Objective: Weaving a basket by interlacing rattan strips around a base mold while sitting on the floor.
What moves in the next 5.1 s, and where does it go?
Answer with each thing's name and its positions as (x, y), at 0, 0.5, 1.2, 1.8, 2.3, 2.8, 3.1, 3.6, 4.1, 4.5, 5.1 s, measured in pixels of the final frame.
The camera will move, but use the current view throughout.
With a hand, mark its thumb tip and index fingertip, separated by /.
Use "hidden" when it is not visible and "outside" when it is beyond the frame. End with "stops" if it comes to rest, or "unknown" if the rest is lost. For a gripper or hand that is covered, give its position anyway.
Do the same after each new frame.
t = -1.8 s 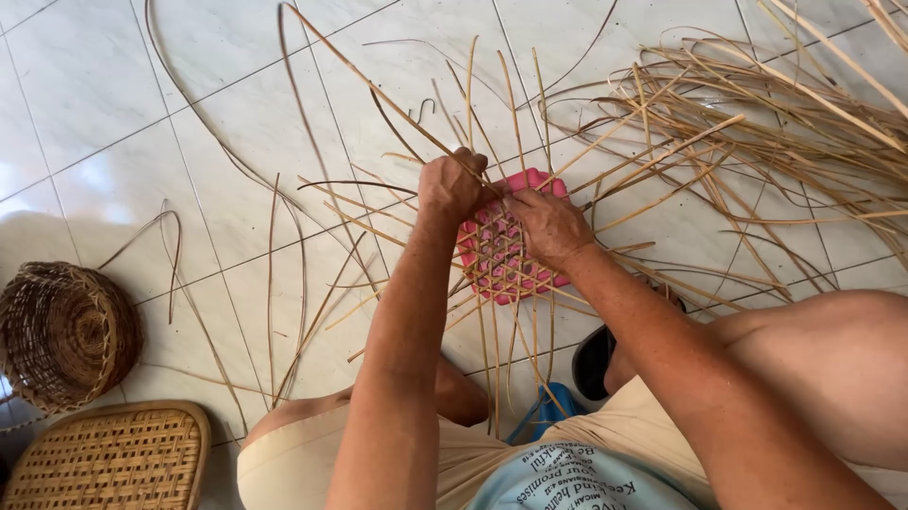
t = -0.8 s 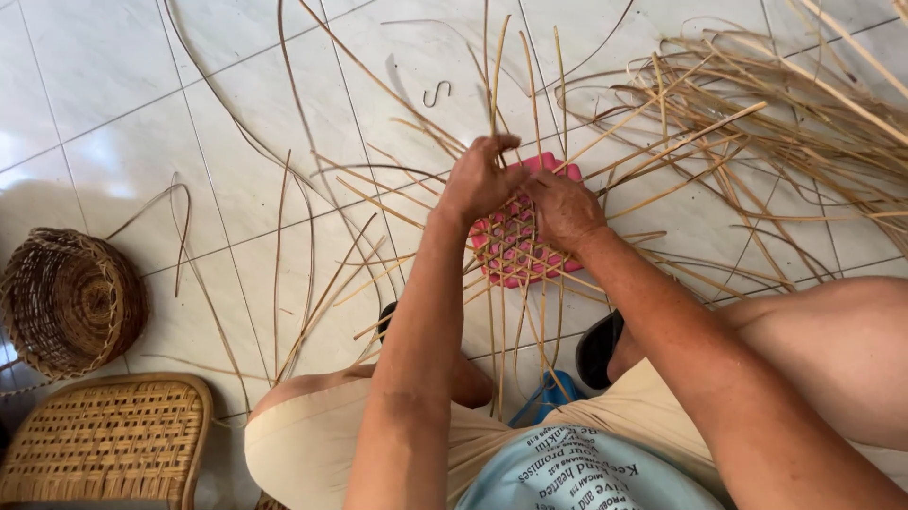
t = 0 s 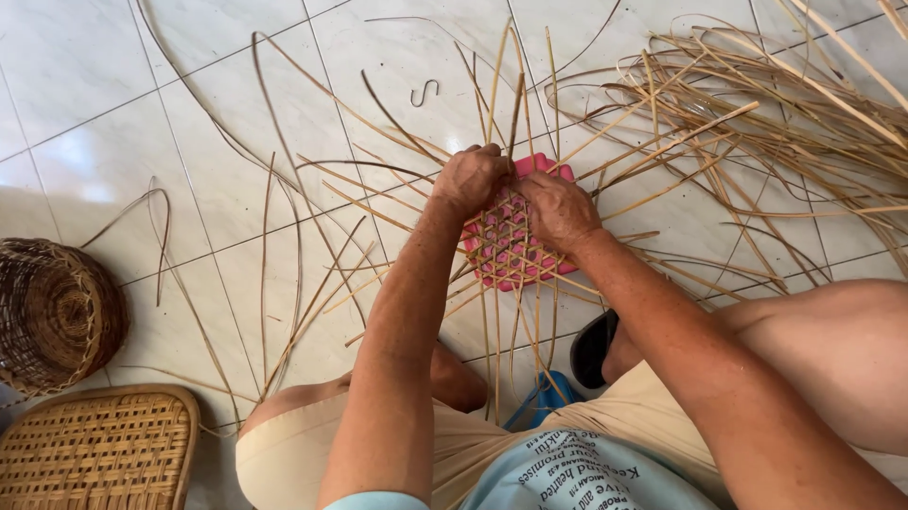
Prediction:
woven rattan basket base: (511, 235) (512, 237) (513, 233) (511, 232) (519, 226) (514, 225) (511, 228) (515, 231) (517, 234) (520, 233) (531, 223)
left hand: (509, 178)/(499, 178) (508, 174)/(511, 176) (499, 208)/(505, 187) (501, 202)/(505, 192) (500, 206)/(506, 194) (499, 204)/(507, 190) (498, 204)/(506, 191) (501, 209)/(508, 193) (503, 211)/(507, 196) (505, 221)/(496, 202) (515, 268)/(508, 197)
right hand: (533, 204)/(519, 192) (529, 203)/(523, 197) (534, 203)/(522, 192) (532, 200)/(516, 196) (521, 163)/(514, 161) (522, 148)/(519, 155) (510, 164)/(506, 166) (527, 178)/(506, 177) (519, 183)/(513, 187) (532, 212)/(509, 186) (523, 185)/(526, 169)

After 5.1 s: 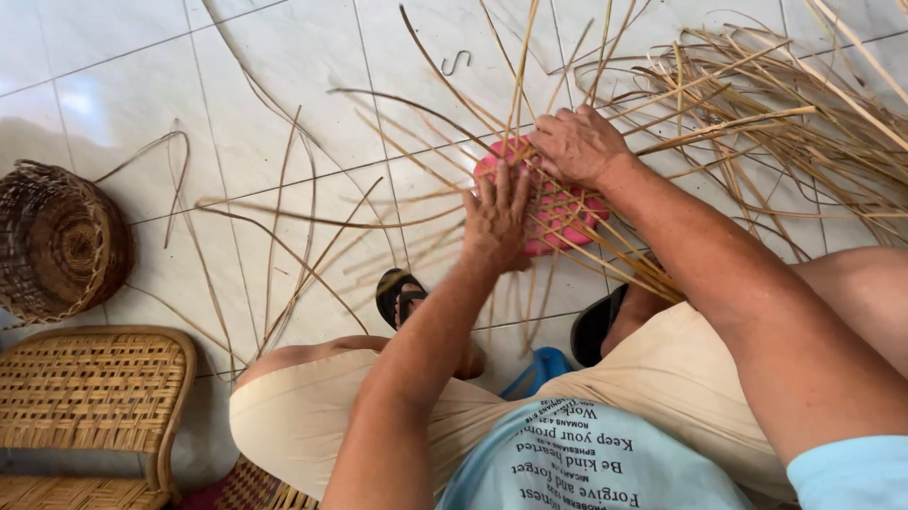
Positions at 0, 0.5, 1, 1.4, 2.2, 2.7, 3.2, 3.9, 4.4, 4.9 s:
woven rattan basket base: (545, 198) (514, 168) (510, 168) (506, 177) (512, 178) (510, 180) (515, 179) (530, 187) (524, 174) (524, 174)
left hand: (524, 242)/(525, 170) (452, 209)/(491, 132) (507, 159)/(497, 126) (505, 134)/(490, 139) (495, 138)/(485, 144) (491, 137)/(478, 143) (477, 150)/(471, 142) (543, 126)/(541, 96) (498, 101)/(500, 113) (556, 44)/outside
right hand: (540, 161)/(545, 144) (536, 148)/(552, 133) (536, 164)/(536, 136) (532, 173)/(529, 142) (528, 149)/(520, 126) (530, 155)/(516, 138) (535, 156)/(524, 140) (536, 160)/(529, 152) (538, 149)/(525, 132) (538, 143)/(531, 125)

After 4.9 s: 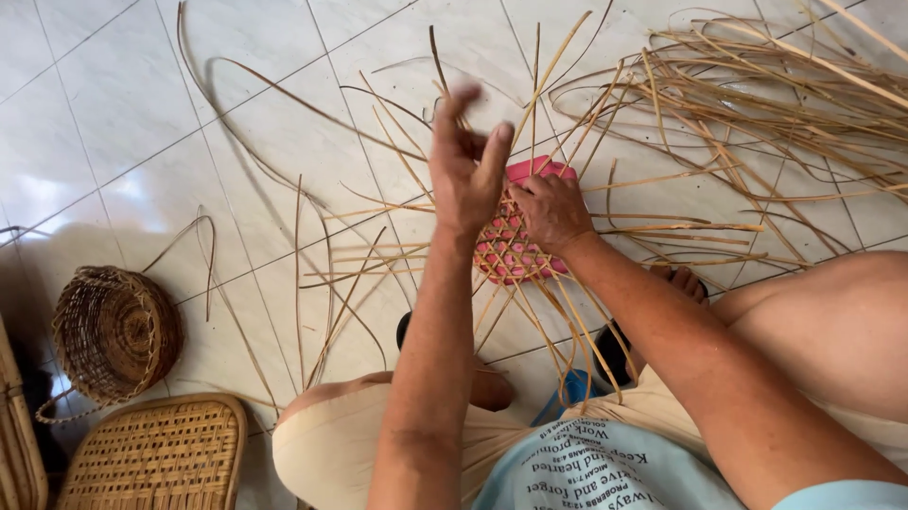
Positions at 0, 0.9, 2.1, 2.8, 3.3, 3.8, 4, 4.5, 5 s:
left hand: (507, 131)/(473, 88) (499, 228)/(497, 200) (497, 226)/(494, 207) (497, 227)/(494, 208) (494, 223)/(490, 209) (494, 224)/(493, 207) (493, 225)/(494, 205) (498, 225)/(493, 200) (475, 206)/(465, 207)
right hand: (521, 201)/(512, 184) (506, 188)/(515, 191) (500, 179)/(505, 161) (501, 158)/(505, 179) (488, 202)/(490, 191) (516, 192)/(501, 169) (518, 207)/(503, 184) (516, 209)/(495, 178) (517, 214)/(489, 191)

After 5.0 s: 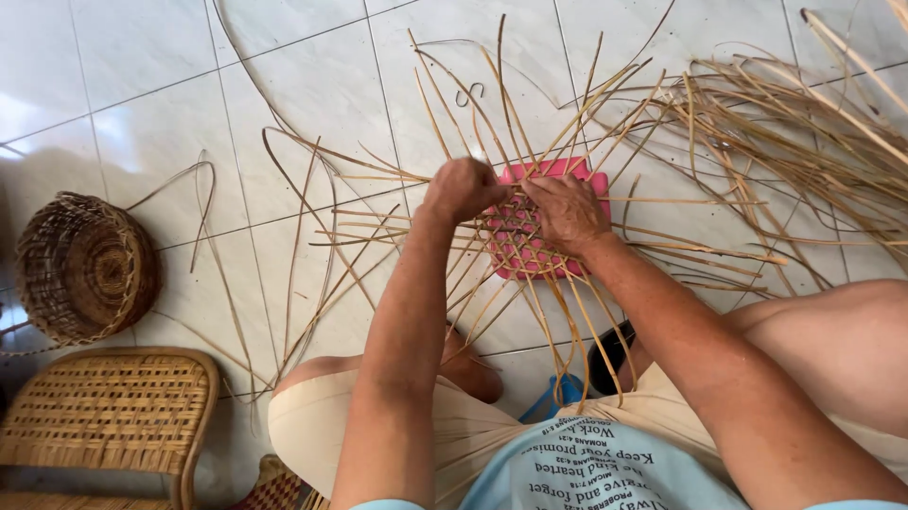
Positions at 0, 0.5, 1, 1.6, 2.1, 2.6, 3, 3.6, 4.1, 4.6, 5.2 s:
left hand: (504, 195)/(493, 195) (494, 175)/(509, 169) (532, 161)/(531, 155) (539, 155)/(553, 150) (490, 158)/(495, 156) (525, 185)/(526, 171) (520, 172)/(517, 172) (521, 217)/(521, 192) stops
right hand: (542, 210)/(520, 183) (546, 211)/(523, 186) (543, 217)/(523, 192) (545, 212)/(527, 191) (547, 208)/(526, 189) (547, 214)/(528, 192) (547, 218)/(533, 196) (533, 174)/(544, 163) (535, 164)/(535, 159) (548, 157)/(547, 157) (515, 167)/(515, 136)

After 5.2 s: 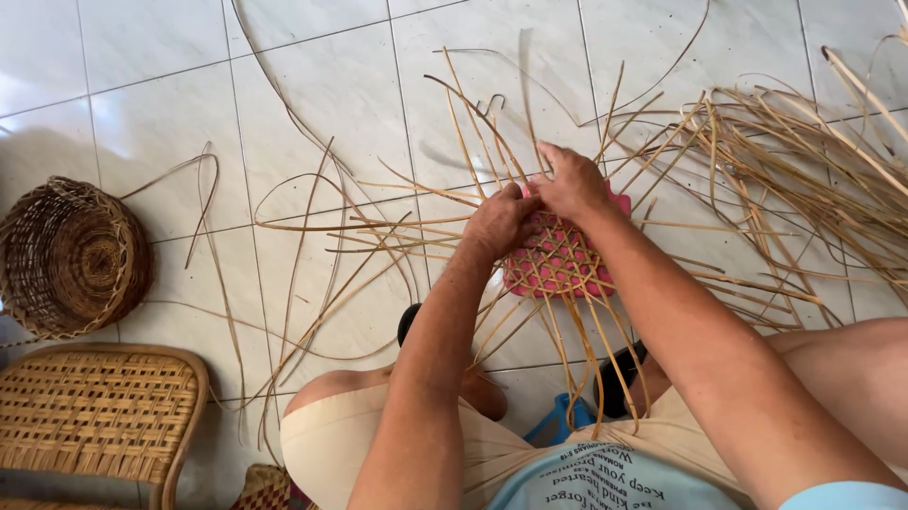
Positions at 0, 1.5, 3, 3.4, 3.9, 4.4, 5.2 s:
woven rattan basket base: (553, 249) (552, 248) (570, 218) (570, 210) (562, 218) (559, 208) (555, 210)
left hand: (540, 231)/(540, 207) (538, 229)/(540, 206) (557, 320)/(554, 306) (594, 262)/(579, 252) (545, 266)/(534, 191) (544, 223)/(523, 156) (540, 209)/(525, 166)
right hand: (536, 178)/(539, 147) (570, 207)/(542, 173) (586, 213)/(595, 181) (584, 227)/(597, 194) (595, 215)/(597, 184) (585, 220)/(595, 185) (583, 220)/(595, 188)

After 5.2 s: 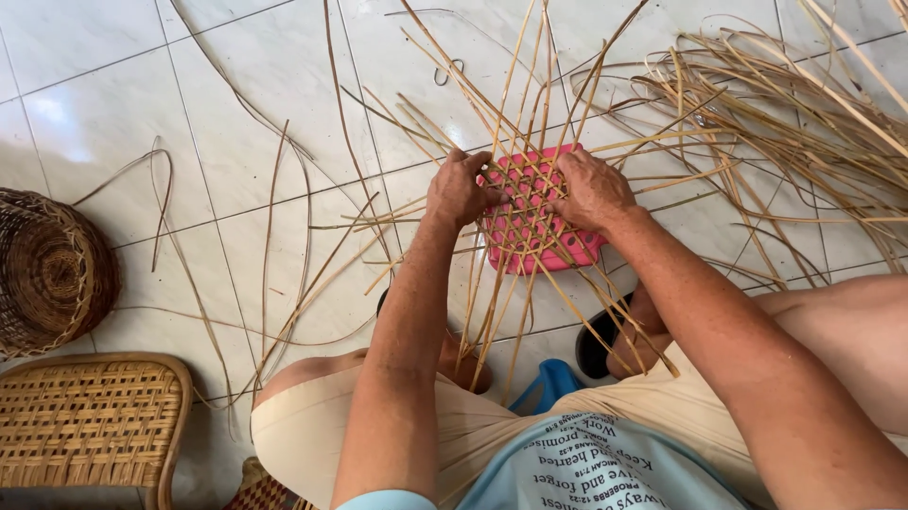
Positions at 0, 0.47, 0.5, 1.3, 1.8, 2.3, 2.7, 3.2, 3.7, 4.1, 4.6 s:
woven rattan basket base: (524, 201) (524, 200) (524, 200) (534, 213) (534, 219) stops
left hand: (508, 202)/(489, 159) (505, 203)/(485, 160) (505, 203)/(485, 160) (531, 195)/(518, 160) (527, 202)/(521, 188) (524, 154)/(527, 139) (531, 153)/(515, 123) (529, 110)/(523, 106) (506, 189)/(514, 154) (509, 186)/(512, 173) (513, 186)/(516, 184)
right hand: (553, 208)/(562, 174) (553, 207)/(560, 174) (553, 207)/(560, 174) (554, 215)/(544, 160) (547, 201)/(541, 169) (538, 207)/(530, 167) (535, 207)/(533, 174) (538, 207)/(530, 166) (541, 210)/(532, 170) (541, 210)/(532, 171) (542, 206)/(536, 179)

